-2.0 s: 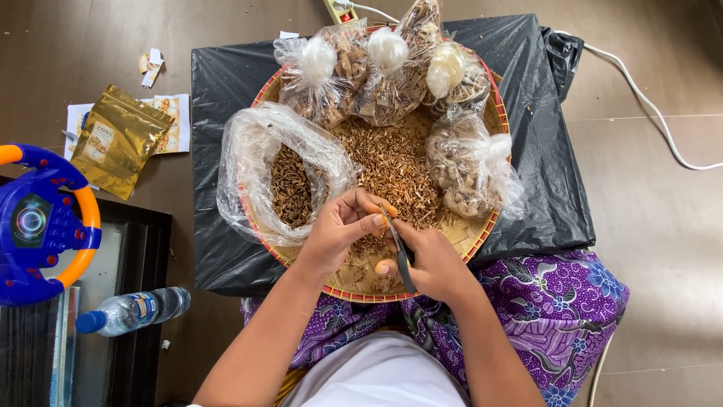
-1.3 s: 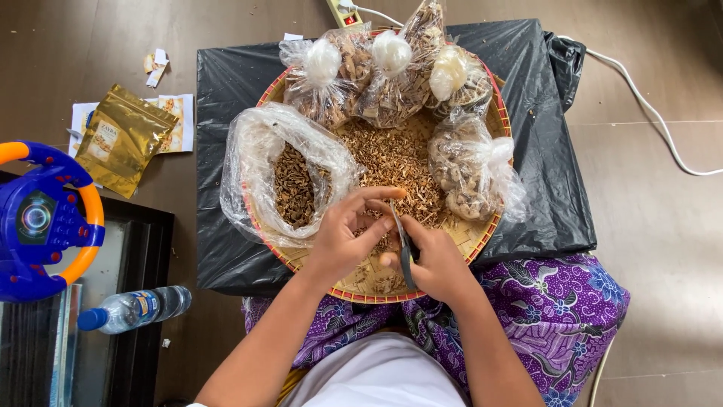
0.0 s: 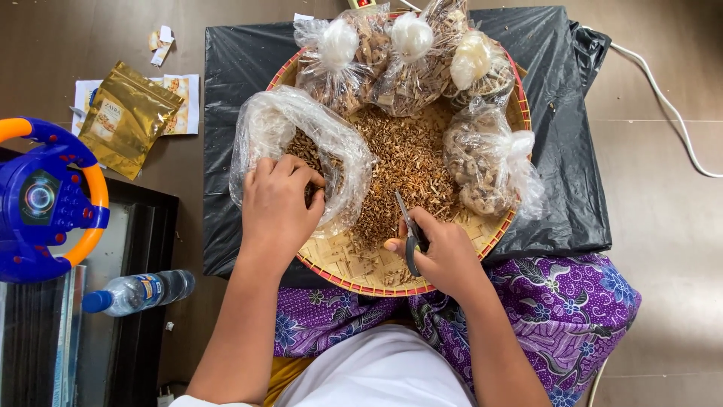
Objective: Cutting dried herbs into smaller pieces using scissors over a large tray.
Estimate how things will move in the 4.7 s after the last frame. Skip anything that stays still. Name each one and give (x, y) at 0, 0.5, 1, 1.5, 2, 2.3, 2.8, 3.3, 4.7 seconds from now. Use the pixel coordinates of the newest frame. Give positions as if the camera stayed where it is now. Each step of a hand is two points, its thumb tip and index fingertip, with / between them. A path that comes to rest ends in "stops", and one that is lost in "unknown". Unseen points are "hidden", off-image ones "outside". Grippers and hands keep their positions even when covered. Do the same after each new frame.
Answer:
small dried herb piece: hidden (315, 184) (325, 176) (319, 170) (313, 169) (313, 166) (312, 167) (380, 192) (403, 204)
left hand: (315, 195)/(317, 189) (310, 192)/(311, 186) (318, 184)/(328, 175) (311, 174)/(315, 173) (304, 167)/(309, 167) (308, 169)/(311, 168) (305, 168)/(308, 170) (383, 194)/(377, 195) (404, 207)/(402, 211)

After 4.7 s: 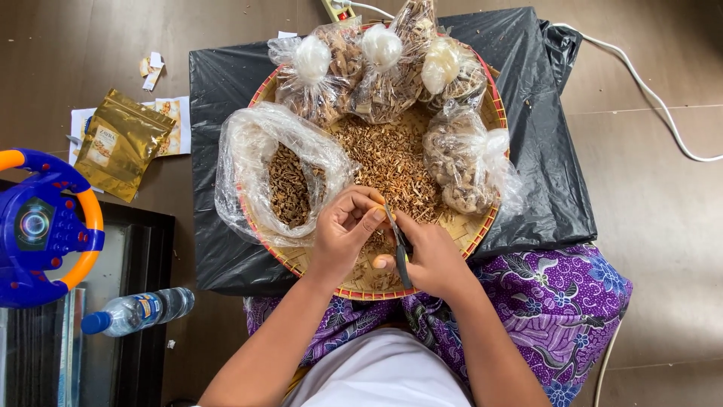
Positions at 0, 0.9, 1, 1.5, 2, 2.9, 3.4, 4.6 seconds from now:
left hand: (385, 211)/(384, 215) (379, 204)/(379, 209) (378, 204)/(378, 209) (377, 203)/(378, 210) (376, 203)/(376, 208) (385, 209)/(385, 205) (293, 172)/(296, 168) (291, 186)/(291, 189)

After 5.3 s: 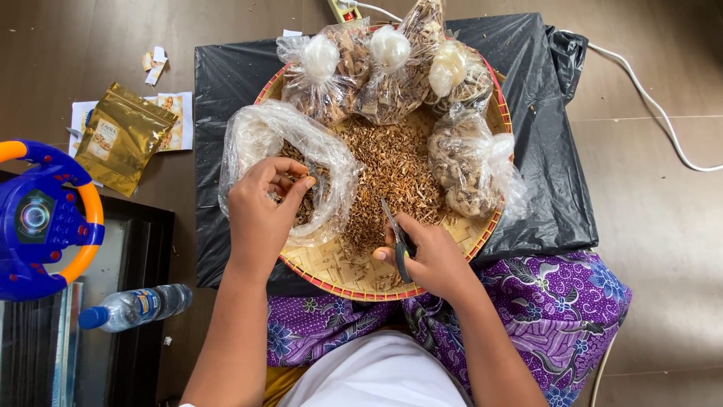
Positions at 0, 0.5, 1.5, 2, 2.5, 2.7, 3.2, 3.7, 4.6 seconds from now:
black-handled scissors: (399, 240) (416, 238) (433, 227) (430, 233) (416, 233) (415, 233) stops
small dried herb piece: (311, 177) (386, 217) (403, 226) (397, 232) hidden hidden hidden hidden hidden
small dried herb piece: hidden hidden hidden hidden hidden hidden hidden (298, 182) (313, 183)
left hand: (309, 178)/(303, 174) (383, 216)/(377, 209) (397, 227)/(395, 222) (391, 228)/(392, 232) (331, 189)/(330, 187) (281, 173)/(283, 154) (281, 202)/(283, 197) (290, 187)/(296, 180) (307, 183)/(307, 179)
right hand: (375, 254)/(390, 245) (386, 240)/(392, 229) (408, 223)/(406, 225) (402, 234)/(399, 230) (391, 239)/(391, 226) (391, 239)/(391, 226) (389, 239)/(390, 230) stops

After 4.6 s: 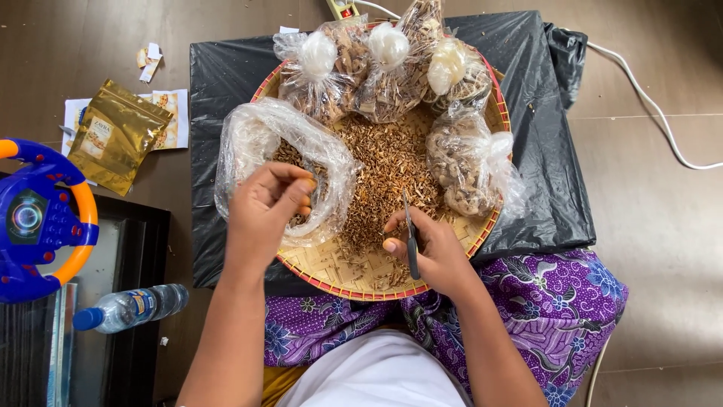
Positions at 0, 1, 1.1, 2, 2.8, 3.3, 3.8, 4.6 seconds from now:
black-handled scissors: (410, 235) (402, 244) (402, 244) (402, 248) (400, 249) (400, 247) (401, 247) (405, 260)
small dried herb piece: (313, 182) (388, 213) (387, 211) (387, 212) (383, 211) (385, 214) (384, 214) (383, 225)
left hand: (307, 182)/(308, 178) (385, 216)/(381, 207) (385, 215)/(382, 207) (386, 215)/(380, 210) (385, 214)/(382, 211) (385, 215)/(381, 212) (383, 214)/(378, 211) (383, 225)/(373, 201)
right hand: (385, 242)/(388, 231) (377, 255)/(396, 252) (375, 252)/(395, 253) (373, 266)/(392, 253) (372, 270)/(394, 253) (371, 264)/(395, 252) (369, 261)/(395, 258) (384, 286)/(402, 270)

